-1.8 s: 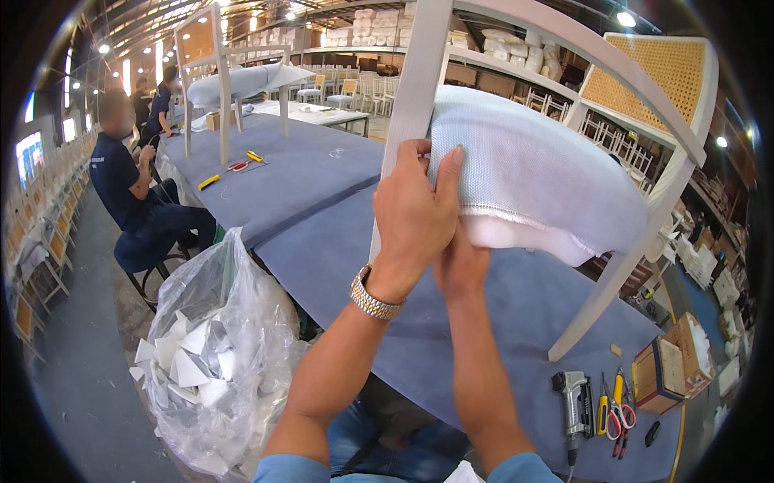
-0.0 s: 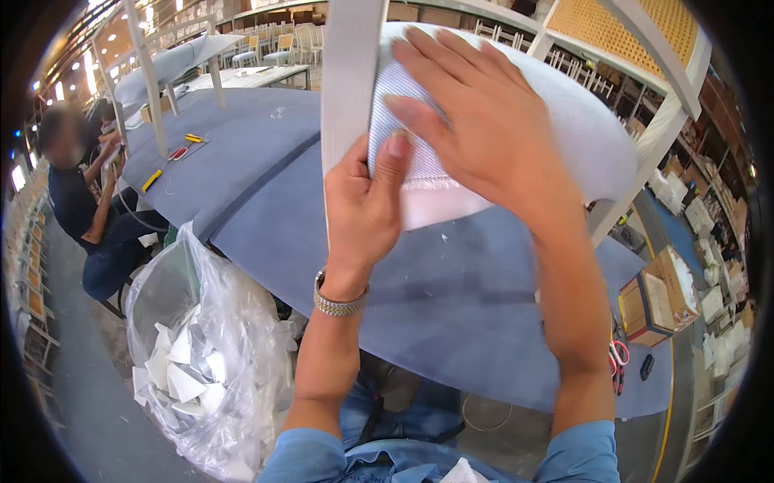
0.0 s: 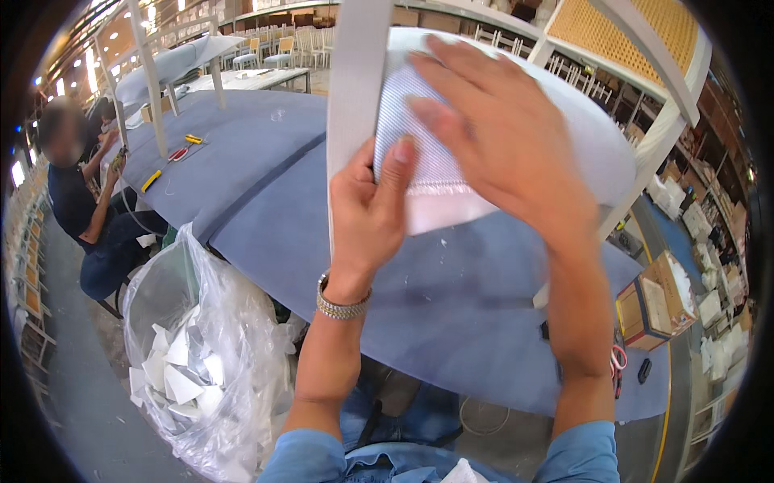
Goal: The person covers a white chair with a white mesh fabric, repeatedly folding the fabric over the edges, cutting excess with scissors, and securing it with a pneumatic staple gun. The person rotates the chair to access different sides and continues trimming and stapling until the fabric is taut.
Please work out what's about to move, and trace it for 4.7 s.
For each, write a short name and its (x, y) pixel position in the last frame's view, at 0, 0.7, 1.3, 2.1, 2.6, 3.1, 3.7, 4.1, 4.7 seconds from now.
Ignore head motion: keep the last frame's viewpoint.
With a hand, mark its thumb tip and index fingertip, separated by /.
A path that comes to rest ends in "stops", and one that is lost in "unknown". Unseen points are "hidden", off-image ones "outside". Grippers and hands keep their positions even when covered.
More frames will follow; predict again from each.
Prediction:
white mesh fabric: (514, 127) (422, 120) (425, 128) (406, 87) (401, 83) (386, 70) (476, 82) (489, 130) (492, 121)
left hand: (404, 142)/(415, 145) (412, 139)/(423, 128) (413, 159)/(430, 166) (406, 167)/(423, 147) (404, 165)/(412, 151) (427, 166)/(431, 145) (390, 142)/(405, 120) (338, 117)/(363, 101) (357, 139)/(381, 114)
right hand: (431, 95)/(437, 47) (373, 121)/(384, 46) (381, 123)/(398, 40) (414, 143)/(411, 45) (416, 144)/(415, 47) (399, 142)/(409, 48) (363, 136)/(400, 27) (555, 332)/(551, 313) (591, 351)/(582, 350)

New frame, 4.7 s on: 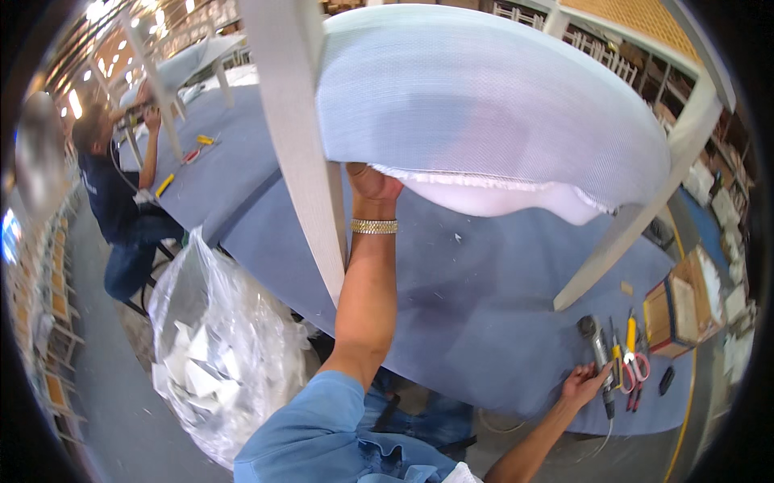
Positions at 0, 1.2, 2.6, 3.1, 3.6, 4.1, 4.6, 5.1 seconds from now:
white wooden chair with cane back: (496, 85) (496, 85) (496, 85) (474, 67) (487, 9) outside outside (483, 5)
white mesh fabric: (490, 115) (487, 108) outside stops
pneumatic staple gun: (597, 353) (447, 271) (525, 346) (516, 338) (514, 331) (516, 322) (483, 117) (609, 350)
left hand: (344, 143)/(372, 111) (362, 196)/(395, 164) (342, 276)/(341, 248) (358, 114)/(271, 66) outside outside outside outside
right hand: (612, 365)/(603, 361) (385, 259)/(410, 235) (497, 330)/(507, 314) (490, 338)/(495, 322) (487, 340)/(496, 323) (486, 324)/(495, 309) (423, 131)/(431, 102) (592, 331)/(602, 326)

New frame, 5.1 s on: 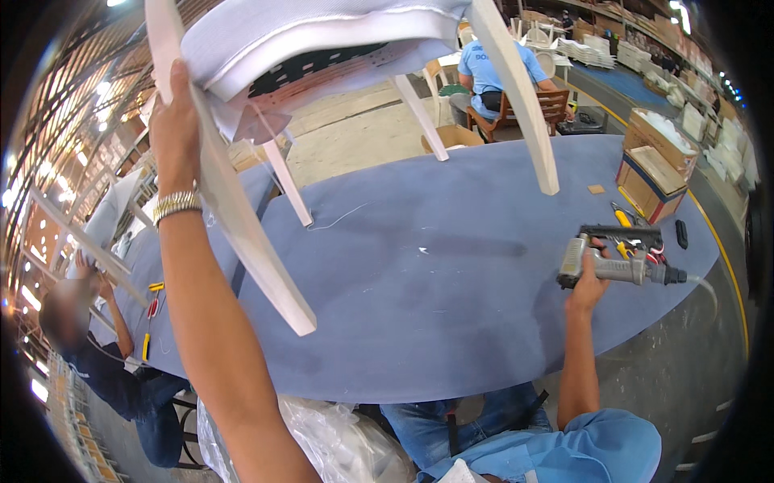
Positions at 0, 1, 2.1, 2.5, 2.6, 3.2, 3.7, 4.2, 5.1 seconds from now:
white wooden chair with cane back: (321, 30) (336, 89) (401, 82) (441, 86) (448, 89) (419, 108) (405, 126) (375, 98) (434, 67)
pneumatic staple gun: (611, 257) (601, 277) stops
left hand: (180, 66)/(177, 101) (180, 267)/(189, 249) (589, 207)/(535, 174) (408, 281)/(398, 267) (332, 274)/(331, 265) (240, 227)/(272, 219) (241, 236)/(262, 225) (260, 346)/(277, 315) (570, 261)/(540, 232)
right hand: (586, 252)/(592, 242) (544, 190)/(551, 168) (553, 239)/(542, 224) (538, 259)/(550, 245) (542, 263)/(553, 247) (548, 254)/(561, 231) (540, 253)/(549, 241) (565, 232)/(576, 214) (533, 221)/(526, 211)

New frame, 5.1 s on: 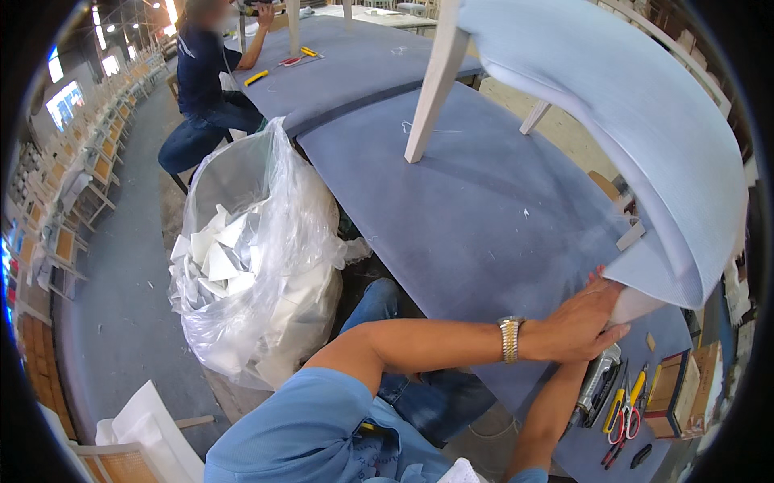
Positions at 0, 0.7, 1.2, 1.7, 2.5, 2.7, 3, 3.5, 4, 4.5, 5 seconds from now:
white wooden chair with cane back: (659, 115) (623, 90) (632, 107) (638, 92) (629, 59) (639, 87) (630, 67) stops
white mesh fabric: (653, 133) (653, 133) (653, 133) (653, 133) (642, 126) (629, 124) (636, 117) (652, 153) (650, 142) (648, 138) (643, 125)
red and white scissors: (625, 417) (625, 417) (625, 417) (625, 417) (625, 417) (625, 417) (625, 417) (624, 423) (622, 409) (628, 360) (634, 335)
left hand: (619, 322)/(627, 274) (421, 32)/(444, 50) (411, 58)/(410, 48) (429, 79)/(404, 43) (695, 265)/(695, 253) (674, 238)/(672, 233) (694, 246)/(692, 241) (706, 288)/(703, 273) (700, 286)/(699, 271) (696, 287)/(692, 275) (692, 279)/(685, 261)
right hand: (606, 294)/(608, 284) (583, 301)/(602, 308) (602, 306)/(622, 310) (587, 310)/(606, 312) (586, 310)/(607, 314) (582, 318)/(608, 315) (624, 408)/(637, 403) (623, 444)/(638, 427) (612, 414)/(639, 389) (624, 381)/(630, 339) (637, 344)/(639, 311)

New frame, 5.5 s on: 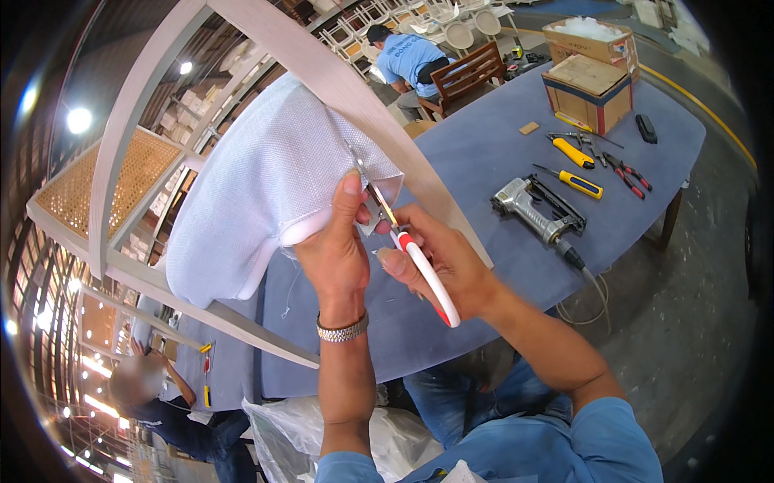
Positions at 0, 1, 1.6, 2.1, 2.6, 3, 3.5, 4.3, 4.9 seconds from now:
white mesh fabric: (266, 187) (259, 189) (257, 184) (256, 187) (254, 187) (255, 183) (249, 185) (253, 191) (282, 165)
red and white scissors: (404, 242) (371, 242) (363, 263) (393, 258) (380, 226) (352, 224) (318, 221) (361, 233) (596, 193)
left hand: (351, 178)/(345, 175) (318, 191)/(314, 169) (312, 177)/(316, 164) (295, 173)/(308, 173) (300, 179)/(320, 182) (300, 186)/(318, 194) (296, 189)/(308, 196) (315, 189)/(325, 183) (355, 167)/(372, 143)
right hand: (381, 259)/(388, 236) (345, 224)/(349, 231) (348, 207)/(357, 230) (368, 210)/(383, 248) (335, 167)/(349, 228) (321, 168)/(335, 238) (327, 148)/(317, 219) (359, 202)/(359, 239) (567, 148)/(559, 120)

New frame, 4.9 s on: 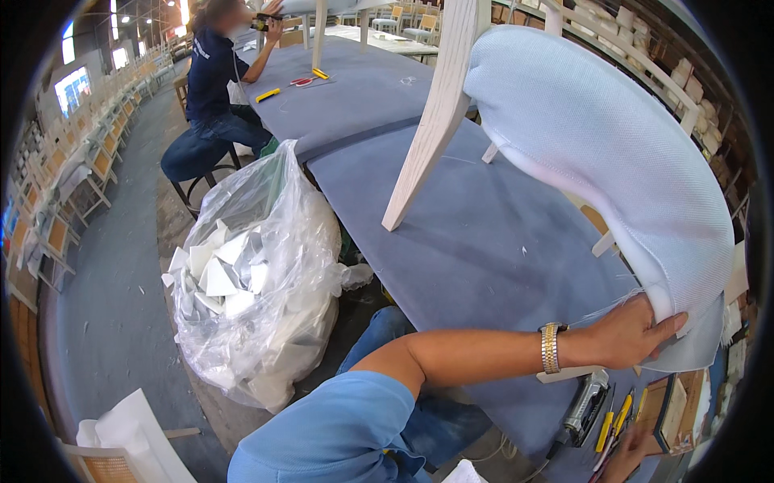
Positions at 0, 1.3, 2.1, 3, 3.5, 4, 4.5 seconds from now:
white mesh fabric: (623, 163) (610, 174) (672, 238) (695, 225) (694, 206) (678, 189) (673, 187)
red and white scissors: (608, 453) (625, 427) (617, 466) (687, 451) (707, 417) hidden hidden
left hand: (683, 318)/(682, 307) (606, 371)/(611, 362) (652, 341)/(649, 315) (707, 281)/(697, 254) (709, 262)/(707, 234) (711, 267)/(712, 248) (709, 264)/(710, 246)
right hand: (639, 422)/(655, 409) (637, 352)/(643, 343) (621, 425)/(631, 420) (666, 427)/(667, 401) (687, 366)/(665, 373) (715, 337)/(686, 361) unknown

